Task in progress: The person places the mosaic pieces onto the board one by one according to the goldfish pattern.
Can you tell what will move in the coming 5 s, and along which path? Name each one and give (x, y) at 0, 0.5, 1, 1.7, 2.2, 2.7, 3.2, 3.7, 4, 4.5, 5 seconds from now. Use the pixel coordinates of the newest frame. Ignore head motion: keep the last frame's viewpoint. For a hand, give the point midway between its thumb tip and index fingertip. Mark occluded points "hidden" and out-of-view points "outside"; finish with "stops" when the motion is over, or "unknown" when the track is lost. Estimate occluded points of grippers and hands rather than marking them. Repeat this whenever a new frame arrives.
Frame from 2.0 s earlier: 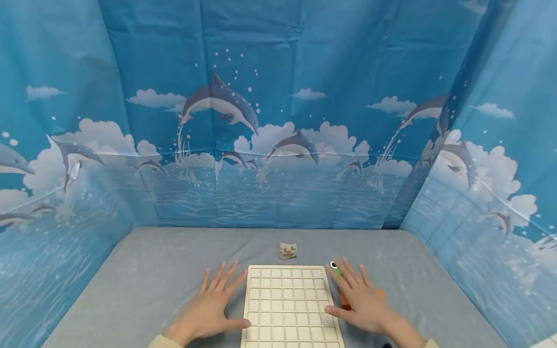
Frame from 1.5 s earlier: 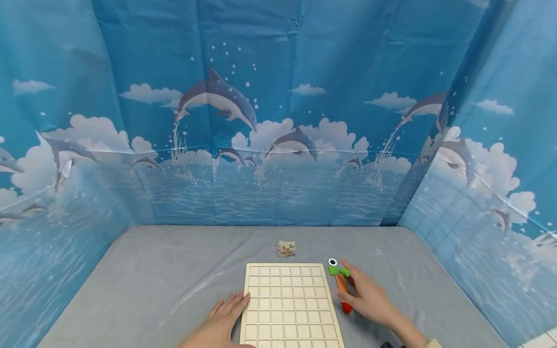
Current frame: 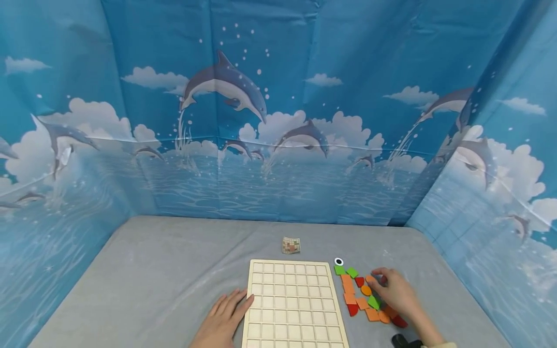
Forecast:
light orange hexagonal mosaic piece: (370, 279) (370, 279) (370, 280) (371, 281) (369, 280) (353, 279) (330, 276) (305, 274) (294, 275) (273, 283) (261, 287)
right hand: (379, 280) (380, 282) (379, 283) (380, 282) (376, 281) (360, 281) (337, 277) (312, 275) (300, 276) (281, 282) (272, 287)

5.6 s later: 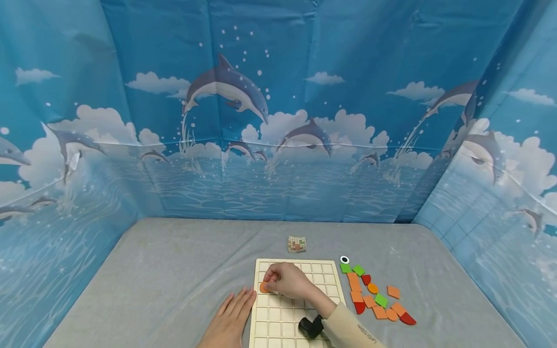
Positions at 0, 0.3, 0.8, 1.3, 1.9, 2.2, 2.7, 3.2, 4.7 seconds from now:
right hand: (273, 286) (272, 285) (272, 285) (272, 285) (273, 289) (279, 284) (314, 282) (353, 285) (381, 291)

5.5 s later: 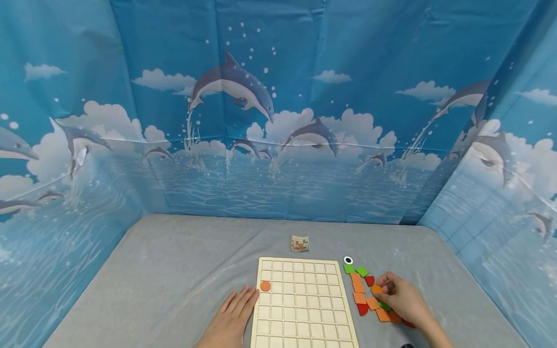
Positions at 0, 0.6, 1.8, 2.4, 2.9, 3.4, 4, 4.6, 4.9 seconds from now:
bright orange hexagonal mosaic piece: (377, 289) (376, 289) (366, 295) (339, 296) (308, 303) (279, 308) (265, 310) stops
right hand: (385, 291) (385, 291) (375, 291) (345, 295) (315, 304) (288, 309) (274, 310) stops

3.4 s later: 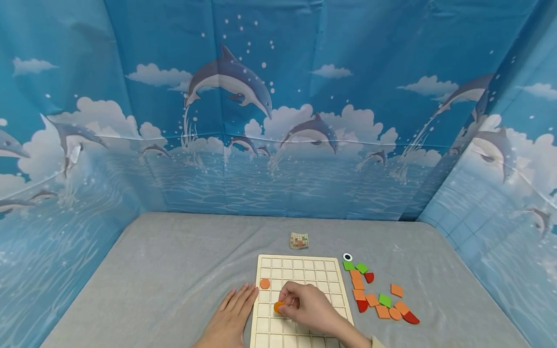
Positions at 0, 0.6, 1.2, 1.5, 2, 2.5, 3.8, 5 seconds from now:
bright orange hexagonal mosaic piece: (278, 306) (265, 309) stops
right hand: (288, 307) (273, 309) (271, 308) (272, 307) (273, 307) (273, 307) (276, 313) (353, 306)

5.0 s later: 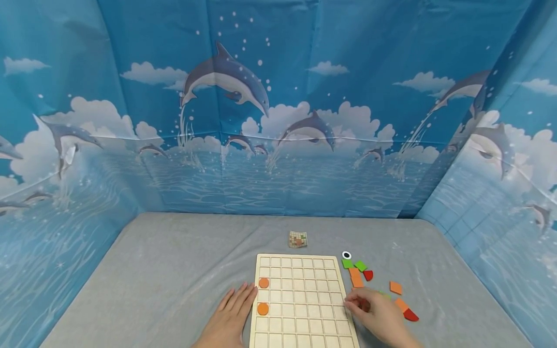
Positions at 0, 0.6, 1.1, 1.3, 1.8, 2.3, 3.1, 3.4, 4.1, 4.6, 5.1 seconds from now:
light orange round mosaic piece: (394, 312) (394, 312) (395, 312) (395, 312) (394, 312) (394, 313) (379, 307) (358, 306) (307, 310) (281, 318) (275, 323)
right hand: (352, 304) (396, 315) (402, 315) (402, 315) (402, 316) (402, 314) (383, 311) (360, 305) (314, 311) (289, 320) (282, 322)

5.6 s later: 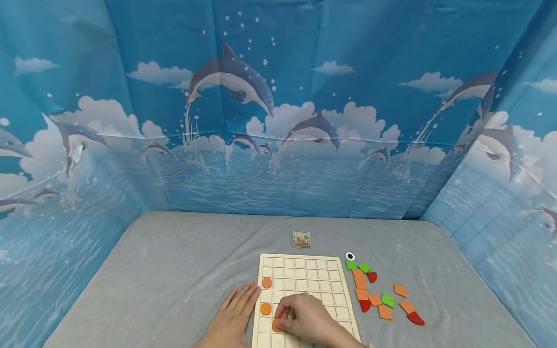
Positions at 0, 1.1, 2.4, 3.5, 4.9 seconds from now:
right hand: (284, 323) (285, 321) (285, 325) (309, 304) (370, 307)

